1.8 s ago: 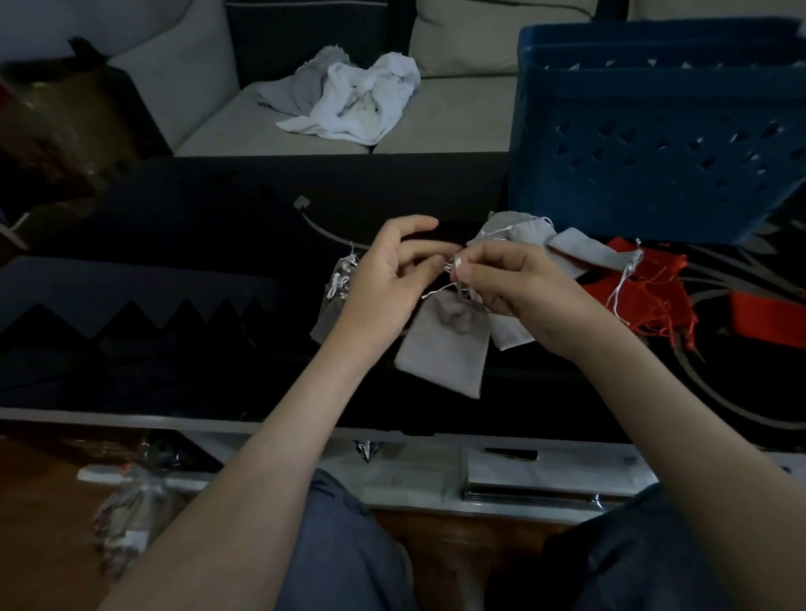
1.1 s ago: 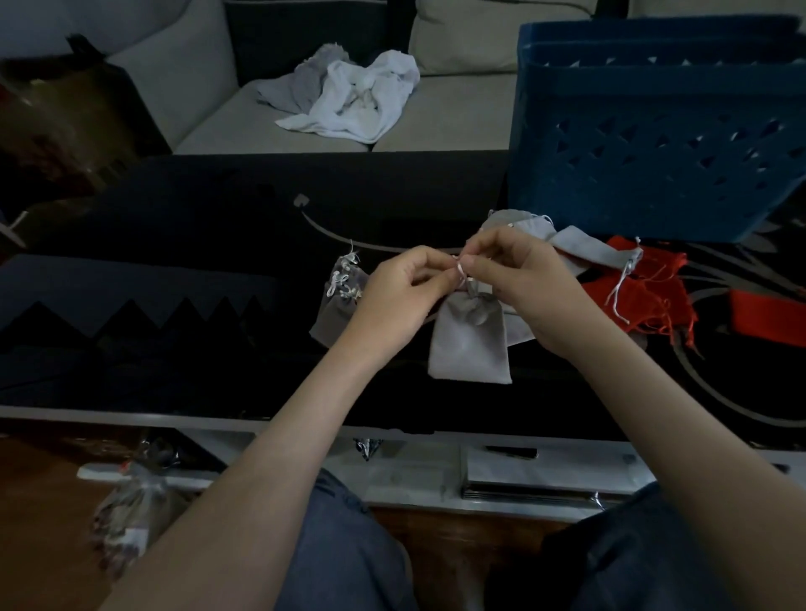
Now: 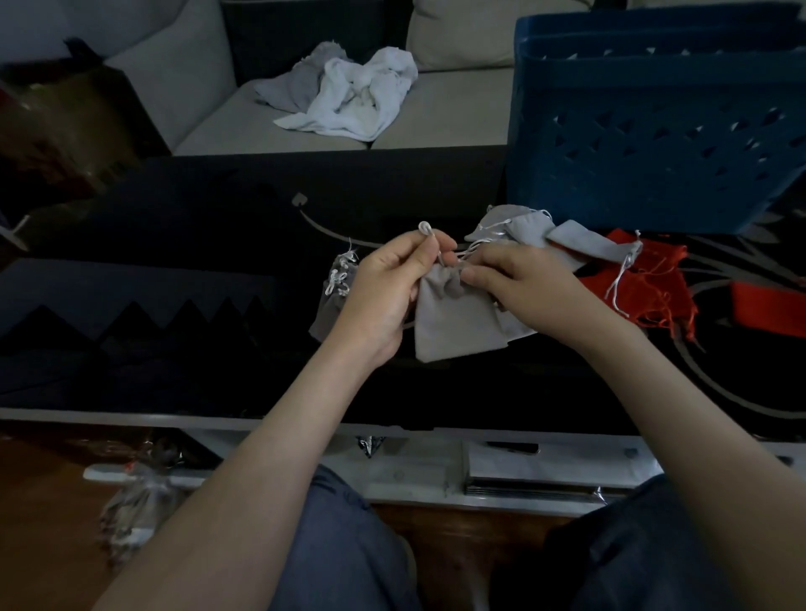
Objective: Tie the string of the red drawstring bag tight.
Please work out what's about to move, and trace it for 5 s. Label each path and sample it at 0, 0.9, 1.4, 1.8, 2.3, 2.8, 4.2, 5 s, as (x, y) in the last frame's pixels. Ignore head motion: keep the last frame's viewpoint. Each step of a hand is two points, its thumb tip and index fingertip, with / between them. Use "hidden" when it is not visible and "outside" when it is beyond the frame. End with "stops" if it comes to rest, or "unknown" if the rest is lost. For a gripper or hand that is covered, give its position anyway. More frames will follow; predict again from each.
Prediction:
light grey drawstring pouch: (453, 317) (452, 350) (475, 359) (453, 349) (457, 342) (454, 350) (441, 338) (450, 301)
left hand: (434, 239)/(456, 248) (448, 269)/(459, 280) (457, 301)/(471, 301) (444, 270)/(453, 283) (438, 276)/(447, 283) (440, 283)/(459, 293) (454, 267)/(465, 274) (460, 239)/(474, 245)
right hand: (459, 268)/(459, 280) (451, 301)/(447, 314) (464, 295)/(484, 321) (469, 304)/(475, 318) (466, 273)/(466, 293) (454, 282)/(447, 264) (450, 283)/(445, 291) (461, 254)/(466, 258)

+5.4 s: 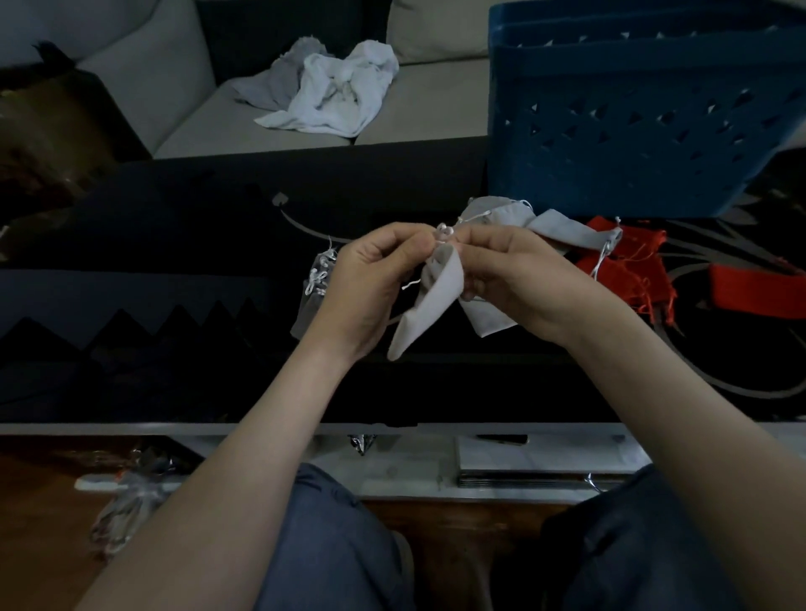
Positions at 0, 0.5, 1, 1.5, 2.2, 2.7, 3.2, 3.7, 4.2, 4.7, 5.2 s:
light grey drawstring pouch: (429, 300) (423, 307) (424, 334) (395, 337) (418, 320) (460, 320) (436, 322) (440, 321) (414, 315) (412, 310) (433, 301)
left hand: (432, 240)/(445, 240) (435, 250)/(457, 247) (442, 270)/(453, 267) (441, 275)/(443, 249) (433, 261)/(439, 262) (453, 256)/(451, 264) (451, 258)/(449, 267) (449, 257)/(447, 257) (463, 257)/(455, 243) (433, 248)/(427, 247) (440, 242)/(428, 255)
right hand: (443, 252)/(431, 262) (445, 276)/(427, 283) (445, 271)/(439, 281) (444, 270)/(443, 282) (457, 258)/(450, 266) (463, 247)/(446, 251) (463, 261)/(459, 266) (468, 246)/(459, 230) (459, 251)/(451, 256) (455, 249)/(447, 254) (461, 245)/(450, 247)

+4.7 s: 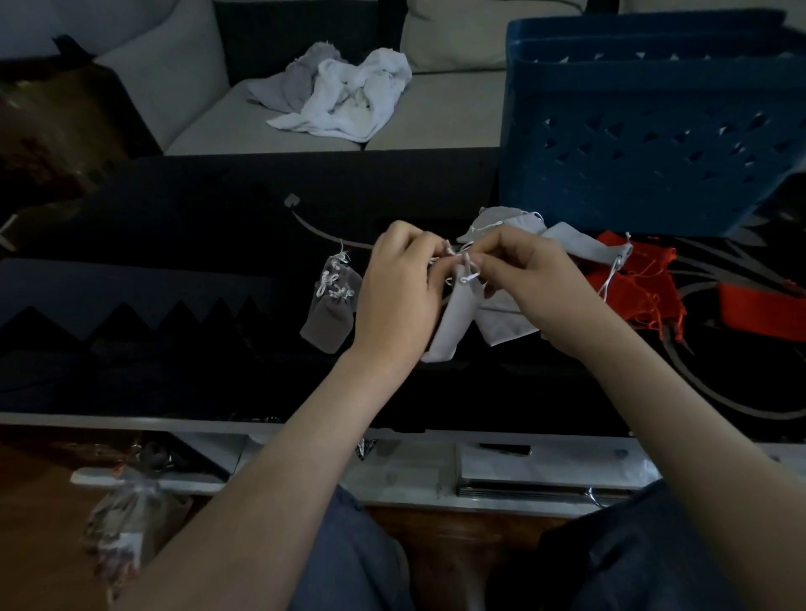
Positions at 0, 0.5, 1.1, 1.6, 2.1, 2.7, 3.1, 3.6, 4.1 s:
light grey drawstring pouch: (455, 317) (478, 309) (481, 300) (444, 309) (394, 310) (386, 313) (393, 337) stops
light grey drawstring pouch: hidden hidden hidden hidden (503, 271) (503, 271) (503, 271) (497, 277) (501, 248)
left hand: (447, 256)/(441, 254) (456, 250)/(442, 262) (455, 262)/(465, 280) (423, 283)/(434, 274) (371, 296)/(354, 233) (365, 295)/(316, 240) (340, 291)/(291, 276) (455, 318)/(459, 290) (470, 257)/(456, 307)
right hand: (469, 257)/(461, 262) (476, 255)/(464, 256) (486, 243)/(481, 251) (476, 237)/(460, 248) (437, 305)/(418, 289) (419, 308)/(420, 297) (428, 296)/(428, 287) (498, 289)/(532, 261) (517, 255)/(558, 193)

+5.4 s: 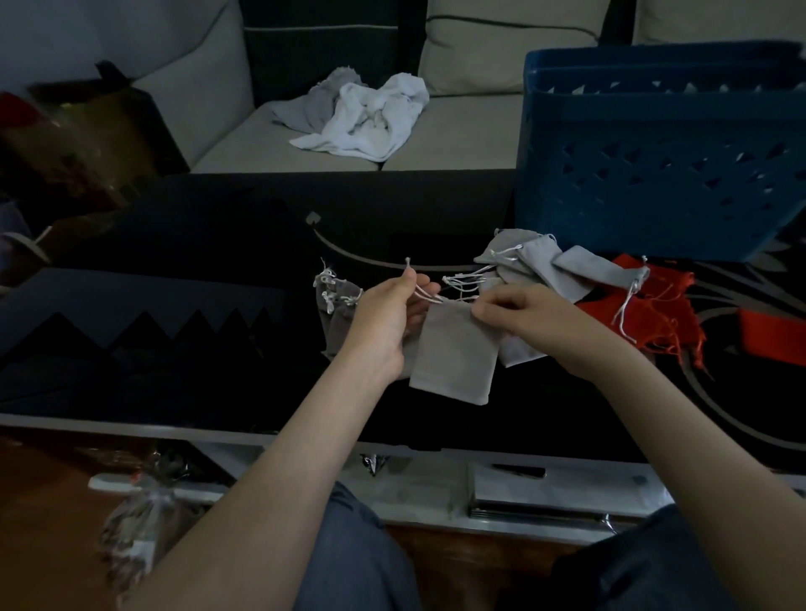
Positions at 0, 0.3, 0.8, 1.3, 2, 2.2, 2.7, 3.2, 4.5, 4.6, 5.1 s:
light grey drawstring pouch: (456, 350) (460, 350) (473, 343) (465, 348) (477, 371) (486, 380) (479, 385) (488, 369) (521, 367) (522, 365) (490, 372)
left hand: (410, 268)/(429, 279) (394, 277)/(418, 282) (439, 278)/(453, 274) (407, 267)/(431, 286) (446, 295)/(460, 316) (493, 337)/(504, 327) (496, 300)/(499, 337) (474, 276)/(474, 308) (469, 285)/(484, 288) (473, 291)/(486, 286) (471, 285)/(467, 282)
right hand: (470, 304)/(463, 315) (472, 305)/(471, 321) (478, 299)/(478, 313) (490, 297)/(483, 314) (501, 301)/(503, 309) (488, 290)/(480, 291) (476, 278)/(476, 252) (473, 292)/(483, 321) (490, 303)/(473, 276) (493, 301)/(475, 277) (486, 298)/(459, 289)

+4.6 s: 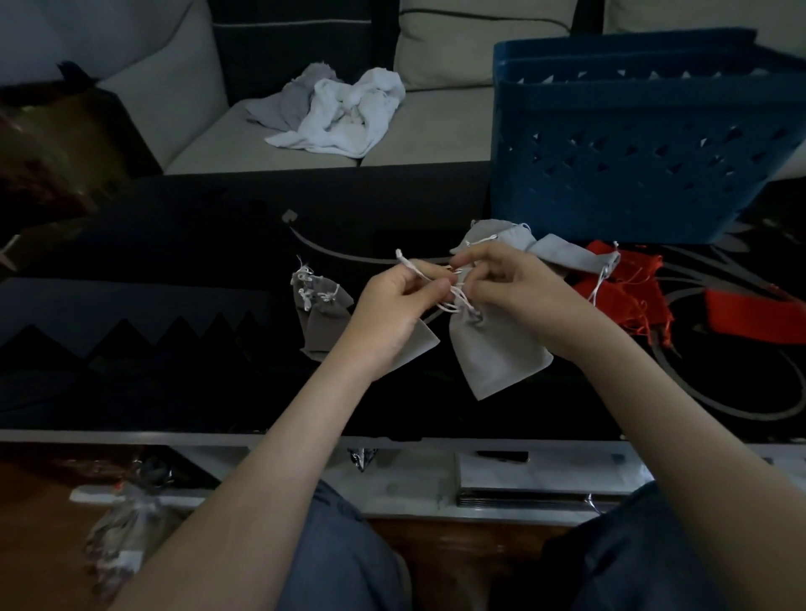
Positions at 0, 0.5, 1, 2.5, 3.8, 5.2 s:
light grey drawstring pouch: (496, 352) (466, 360) (465, 347) (458, 330) (452, 334) (465, 333)
left hand: (447, 281)/(459, 276) (445, 275)/(442, 273) (447, 270)/(453, 271) (438, 254)/(449, 255) (447, 268)/(463, 266) (456, 262)/(467, 279)
right hand: (467, 291)/(449, 267) (460, 288)/(434, 280) (449, 292)/(448, 294) (468, 274)/(453, 265) (457, 274)/(454, 278) (455, 259)/(455, 245)

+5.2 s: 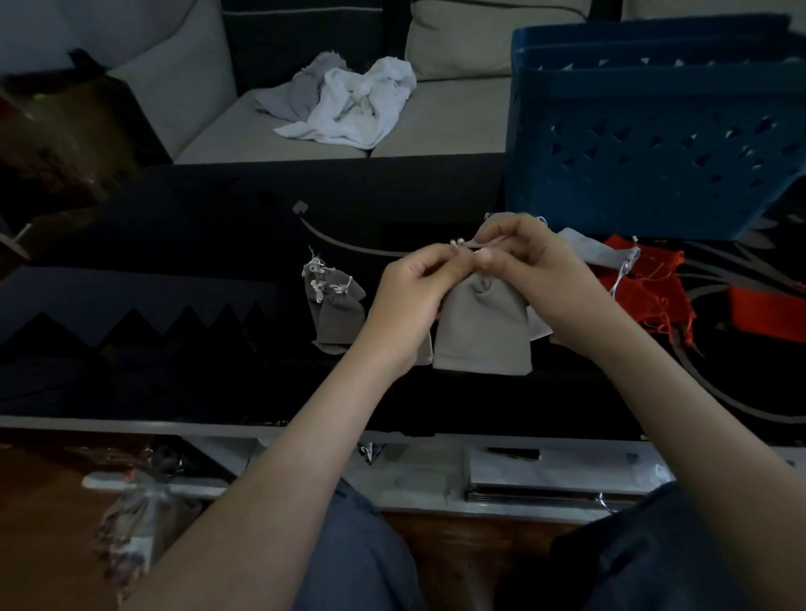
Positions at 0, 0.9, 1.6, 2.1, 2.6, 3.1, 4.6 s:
light grey drawstring pouch: (482, 328) (459, 339) (462, 340) (463, 335) (474, 338) (458, 339) (474, 329)
left hand: (474, 255)/(485, 272) (458, 268)/(459, 270) (459, 271)/(480, 283) (463, 264)/(477, 284) (457, 264)/(473, 280) (444, 266)/(460, 278) (469, 268)/(488, 272)
right hand: (473, 252)/(473, 237) (483, 258)/(488, 288) (471, 278)/(461, 267) (472, 269)/(469, 270) (475, 255)/(466, 257) (496, 270)/(475, 269) (479, 270)/(484, 247)

